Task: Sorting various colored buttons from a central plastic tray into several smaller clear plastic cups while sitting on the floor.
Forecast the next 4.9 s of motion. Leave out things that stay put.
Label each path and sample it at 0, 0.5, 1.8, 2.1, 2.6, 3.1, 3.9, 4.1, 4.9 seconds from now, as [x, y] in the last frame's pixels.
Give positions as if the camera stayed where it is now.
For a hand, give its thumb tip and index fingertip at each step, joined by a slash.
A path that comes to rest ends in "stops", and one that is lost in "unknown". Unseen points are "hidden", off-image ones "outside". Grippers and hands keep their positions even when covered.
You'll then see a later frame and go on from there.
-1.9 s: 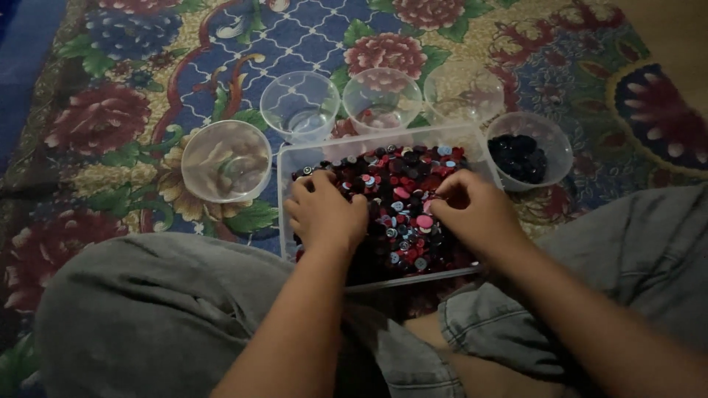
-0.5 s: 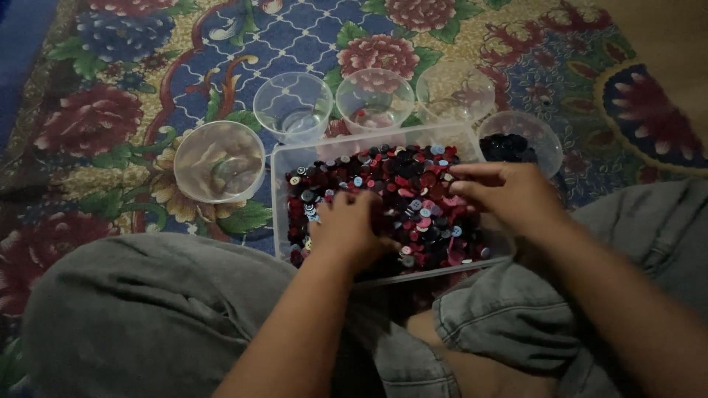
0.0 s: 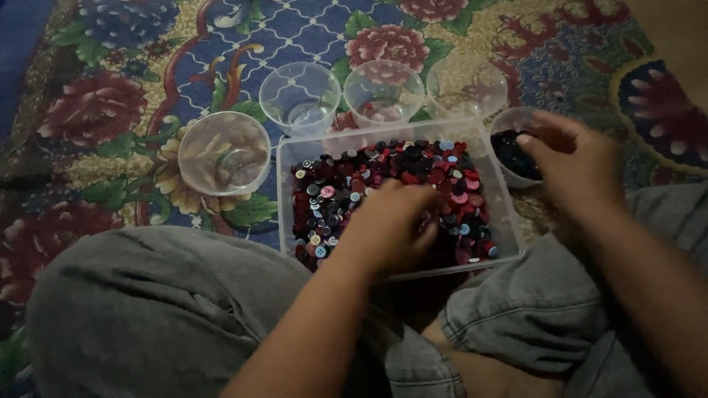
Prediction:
left hand: [426, 227]/[436, 209] [387, 211]/[380, 195] [395, 225]/[388, 191] [389, 203]/[394, 184] [382, 193]/[379, 176] [386, 209]/[398, 202] [388, 213]/[380, 210] [397, 201]/[385, 202] [371, 188]/[357, 182]
right hand: [527, 147]/[535, 118] [389, 209]/[393, 174] [410, 198]/[408, 187] [417, 196]/[412, 184] [444, 189]/[437, 174] [443, 201]/[442, 179] [452, 213]/[448, 197] [449, 227]/[439, 217] [436, 227]/[429, 214]

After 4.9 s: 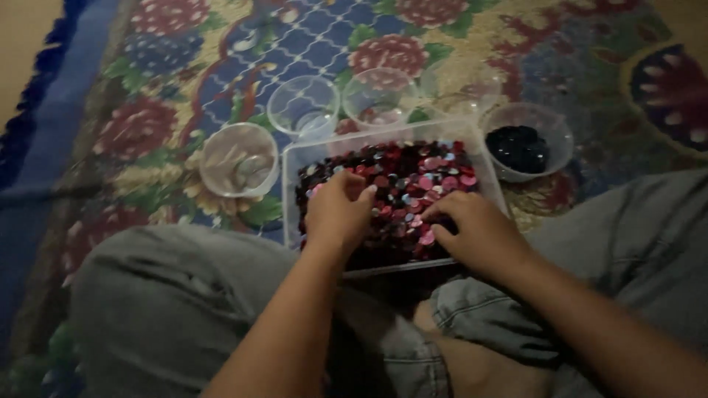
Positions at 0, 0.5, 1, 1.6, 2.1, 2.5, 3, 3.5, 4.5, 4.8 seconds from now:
left hand: [371, 192]/[362, 187] [368, 224]/[343, 202] [398, 248]/[367, 208] [344, 193]/[331, 177] [368, 203]/[365, 201] [382, 204]/[370, 203] [373, 193]/[363, 194] [378, 195]/[369, 191] [464, 143]/[459, 139] [450, 147]/[448, 148]
right hand: [435, 230]/[429, 218] [432, 231]/[426, 220] [407, 253]/[422, 216] [420, 190]/[423, 167] [433, 216]/[429, 208] [433, 219]/[428, 209] [404, 191]/[403, 175] [430, 192]/[432, 185] [436, 213]/[439, 218] [439, 221]/[437, 211]

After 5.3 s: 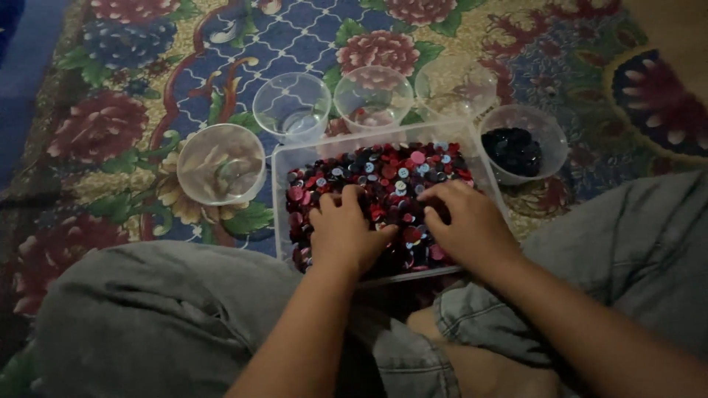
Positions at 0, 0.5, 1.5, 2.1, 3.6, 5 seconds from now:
left hand: [394, 228]/[359, 196] [386, 222]/[363, 197] [392, 213]/[380, 205] [390, 204]/[382, 202] [398, 205]/[392, 194] [407, 202]/[401, 193]
right hand: [429, 211]/[424, 201] [433, 215]/[424, 207] [414, 214]/[408, 203] [419, 209]/[409, 203] [404, 197]/[404, 192] [416, 208]/[418, 190]

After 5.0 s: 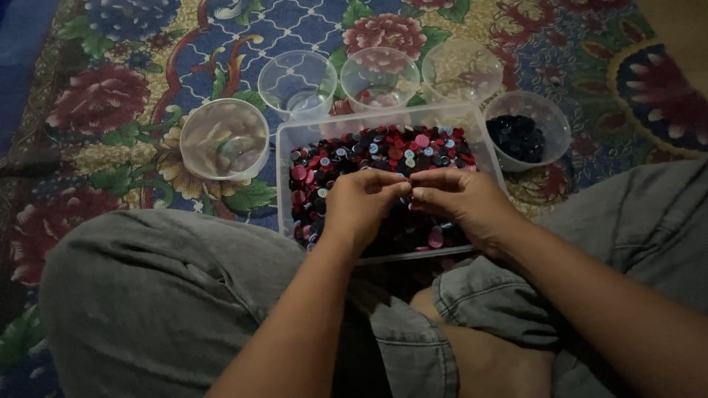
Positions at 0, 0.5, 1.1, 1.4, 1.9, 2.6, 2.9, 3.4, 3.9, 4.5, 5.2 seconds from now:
small dark button: hidden hidden hidden hidden hidden hidden hidden hidden hidden [369, 166] [413, 178]
left hand: [406, 189]/[399, 180] [356, 172]/[351, 162] [409, 226]/[341, 189] [399, 230]/[328, 190] [381, 168]/[328, 166] [354, 173]/[347, 165] [345, 184]/[340, 171] [362, 184]/[351, 167] [368, 185]/[358, 183] [364, 174]/[362, 169] [412, 183]/[408, 177]
right hand: [414, 195]/[416, 178] [529, 126]/[539, 107] [430, 225]/[450, 220] [404, 227]/[427, 225] [413, 163]/[408, 170] [444, 179]/[435, 165] [407, 198]/[408, 184] [406, 198]/[407, 188] [427, 170]/[423, 170] [514, 138]/[517, 118] [416, 189]/[419, 174]

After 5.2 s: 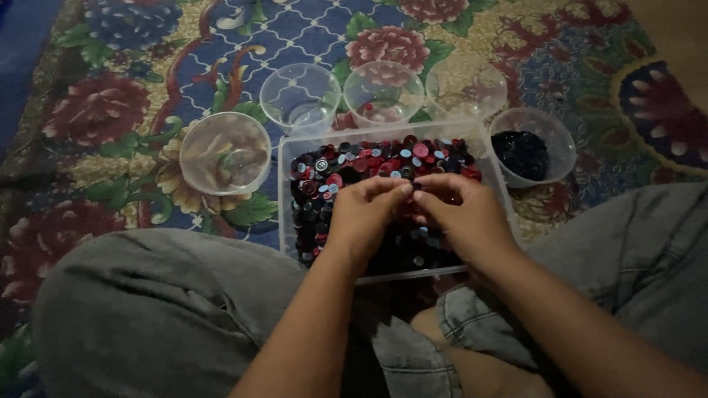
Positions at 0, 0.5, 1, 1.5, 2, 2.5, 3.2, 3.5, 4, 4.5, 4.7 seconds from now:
left hand: [414, 191]/[409, 185] [355, 173]/[353, 174] [397, 205]/[399, 193] [399, 206]/[399, 200] [406, 203]/[404, 202] [347, 191]/[337, 182] [390, 207]/[391, 196] [390, 210]/[379, 197] [392, 215]/[386, 204] [386, 209]/[375, 209] [382, 203]/[372, 200]
right hand: [419, 198]/[421, 182] [532, 142]/[550, 123] [421, 202]/[423, 180] [433, 193]/[430, 184] [417, 212]/[417, 203] [545, 146]/[564, 114] [415, 215]/[416, 206] [421, 213]/[418, 204] [421, 213]/[415, 203] [433, 208]/[418, 202] [436, 209]/[424, 202]

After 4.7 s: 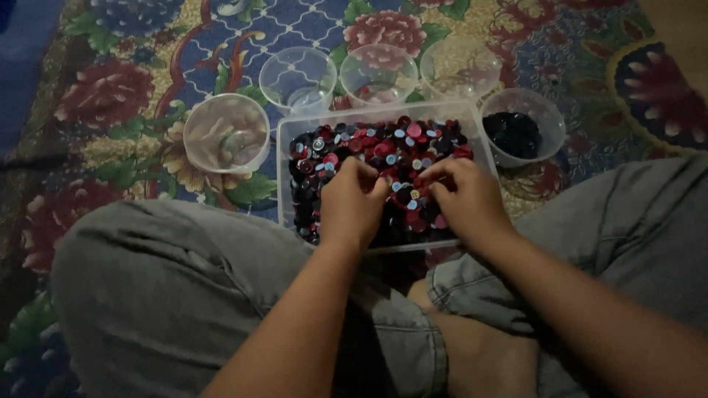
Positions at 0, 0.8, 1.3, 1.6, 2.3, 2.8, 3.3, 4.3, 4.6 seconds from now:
small dark button: hidden [392, 187] [412, 193] [414, 184] hidden hidden hidden hidden hidden
left hand: [381, 183]/[373, 180] [387, 193]/[387, 186] [407, 198]/[406, 191] [410, 191]/[412, 182] [363, 171]/[354, 158] [361, 176]/[354, 172] [368, 164]/[357, 163] [422, 184]/[422, 176] [374, 163]/[377, 163]
right hand: [435, 191]/[423, 183] [433, 179]/[431, 164] [419, 204]/[411, 185] [419, 196]/[414, 177] [524, 146]/[537, 115] [386, 184]/[388, 167] [402, 193]/[403, 187] [430, 181]/[427, 167] [475, 133]/[478, 128]

